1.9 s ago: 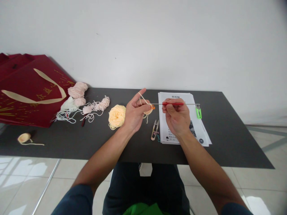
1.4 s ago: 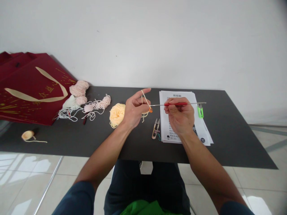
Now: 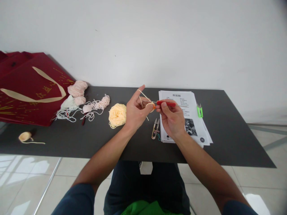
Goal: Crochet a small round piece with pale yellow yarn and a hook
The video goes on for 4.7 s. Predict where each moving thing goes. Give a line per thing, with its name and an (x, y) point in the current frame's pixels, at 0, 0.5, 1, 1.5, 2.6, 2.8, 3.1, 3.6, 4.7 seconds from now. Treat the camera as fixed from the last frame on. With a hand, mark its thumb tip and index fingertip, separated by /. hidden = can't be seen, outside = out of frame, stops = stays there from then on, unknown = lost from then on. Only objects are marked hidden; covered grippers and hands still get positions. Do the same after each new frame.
red-handled crochet hook: (166, 103) (166, 104) (168, 104) (175, 105) (169, 115) (168, 115) (168, 111) (164, 114) (178, 105)
small pale yellow crochet piece with orange marker: (151, 107) (151, 109) (152, 108) (151, 107) (149, 104) (148, 104) (148, 103) (149, 102) (150, 110)
left hand: (155, 104)/(145, 85) (154, 106)/(147, 88) (155, 105)/(143, 86) (154, 105)/(143, 87) (149, 101)/(141, 92) (149, 100)/(139, 92) (149, 100)/(139, 92) (150, 100)/(142, 90) (152, 108)/(147, 88)
right hand: (162, 102)/(162, 102) (162, 103)/(163, 102) (163, 103)/(163, 102) (167, 105)/(172, 104) (161, 112)/(161, 110) (160, 112)/(159, 110) (160, 110)/(162, 107) (155, 112)/(156, 109) (169, 105)/(174, 105)

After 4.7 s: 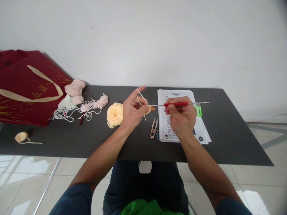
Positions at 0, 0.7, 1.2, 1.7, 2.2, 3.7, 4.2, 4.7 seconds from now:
red-handled crochet hook: (176, 104) (169, 100) (166, 106) (165, 107) (172, 102) (164, 103) stops
left hand: (151, 107)/(145, 87) (152, 103)/(146, 89) (153, 102)/(140, 83) (151, 100)/(144, 87) (155, 105)/(147, 88) (155, 105)/(152, 93) (155, 104)/(148, 88) (154, 105)/(149, 90)
right hand: (167, 103)/(172, 103) (164, 99)/(165, 99) (159, 106)/(161, 101) (159, 107)/(162, 103) (166, 104)/(169, 102) (161, 102)/(161, 101) stops

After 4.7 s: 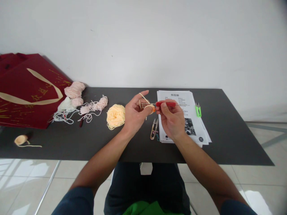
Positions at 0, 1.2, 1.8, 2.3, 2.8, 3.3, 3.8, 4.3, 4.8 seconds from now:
red-handled crochet hook: (165, 105) (176, 106) (168, 116) (166, 117) (162, 115) (171, 106) (175, 106) (172, 103) (166, 104)
small pale yellow crochet piece with orange marker: (151, 109) (150, 108) (148, 106) (149, 105) (148, 102) (151, 108) stops
left hand: (154, 107)/(149, 92) (152, 105)/(145, 92) (149, 102)/(140, 93) (149, 101)/(140, 93) (149, 100)/(141, 90) (152, 106)/(145, 89) (152, 108)/(147, 91) (153, 107)/(151, 96) (155, 106)/(151, 95)
right hand: (162, 103)/(162, 102) (167, 105)/(171, 105) (160, 113)/(157, 113) (158, 113)/(156, 112) (155, 113)/(153, 110) (162, 106)/(165, 105) (165, 106)/(171, 105) (167, 102)/(170, 102) (162, 102)/(163, 102)

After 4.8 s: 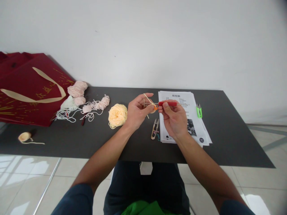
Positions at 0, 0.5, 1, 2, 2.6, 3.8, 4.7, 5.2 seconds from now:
red-handled crochet hook: (167, 104) (166, 104) (164, 116) (176, 105) (172, 103) (167, 105) (174, 106) (169, 114)
small pale yellow crochet piece with orange marker: (153, 109) (151, 108) (151, 107) (147, 108) (147, 110) (152, 109) (151, 108) (148, 106)
left hand: (156, 106)/(153, 95) (155, 104)/(147, 88) (154, 102)/(144, 87) (151, 105)/(147, 89) (151, 107)/(151, 96) (154, 106)/(149, 93) (152, 105)/(146, 93) (149, 103)/(144, 95)
right hand: (163, 102)/(164, 102) (162, 103)/(164, 102) (156, 114)/(156, 109) (168, 104)/(172, 103) (168, 103)/(170, 103) (163, 105)/(166, 104) (166, 106)/(172, 105) (162, 111)/(163, 110)

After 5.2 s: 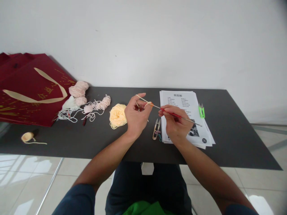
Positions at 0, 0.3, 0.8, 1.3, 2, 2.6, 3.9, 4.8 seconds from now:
red-handled crochet hook: (172, 114) (167, 117) (172, 107) (176, 111) (173, 104) (169, 105) (177, 105) (168, 105)
left hand: (150, 103)/(145, 95) (152, 102)/(143, 92) (155, 104)/(149, 89) (151, 107)/(150, 92) (157, 107)/(155, 96) (157, 105)/(149, 89) (153, 106)/(149, 91) (159, 107)/(156, 100)
right hand: (164, 112)/(165, 110) (159, 115)/(158, 112) (165, 107)/(168, 105) (167, 109)/(170, 108) (169, 103)/(172, 103) (164, 104)/(166, 103) (171, 105)/(175, 104) (166, 104)/(166, 103)

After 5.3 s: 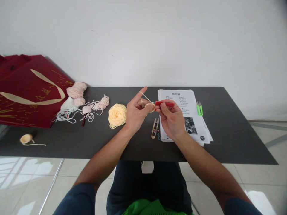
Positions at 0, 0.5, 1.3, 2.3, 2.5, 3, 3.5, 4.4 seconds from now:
red-handled crochet hook: (164, 104) (166, 104) (175, 105) (164, 116) (163, 115) (173, 108) (176, 103) (166, 105)
left hand: (155, 105)/(147, 87) (153, 106)/(148, 92) (153, 104)/(145, 92) (149, 100)/(140, 92) (149, 100)/(143, 91) (152, 105)/(145, 90) (152, 106)/(151, 92) (154, 104)/(147, 88)
right hand: (161, 103)/(162, 102) (162, 103)/(164, 103) (167, 105)/(172, 104) (155, 114)/(155, 110) (155, 113)/(156, 109) (164, 107)/(167, 106) (169, 102)/(174, 102) (160, 106)/(162, 103)

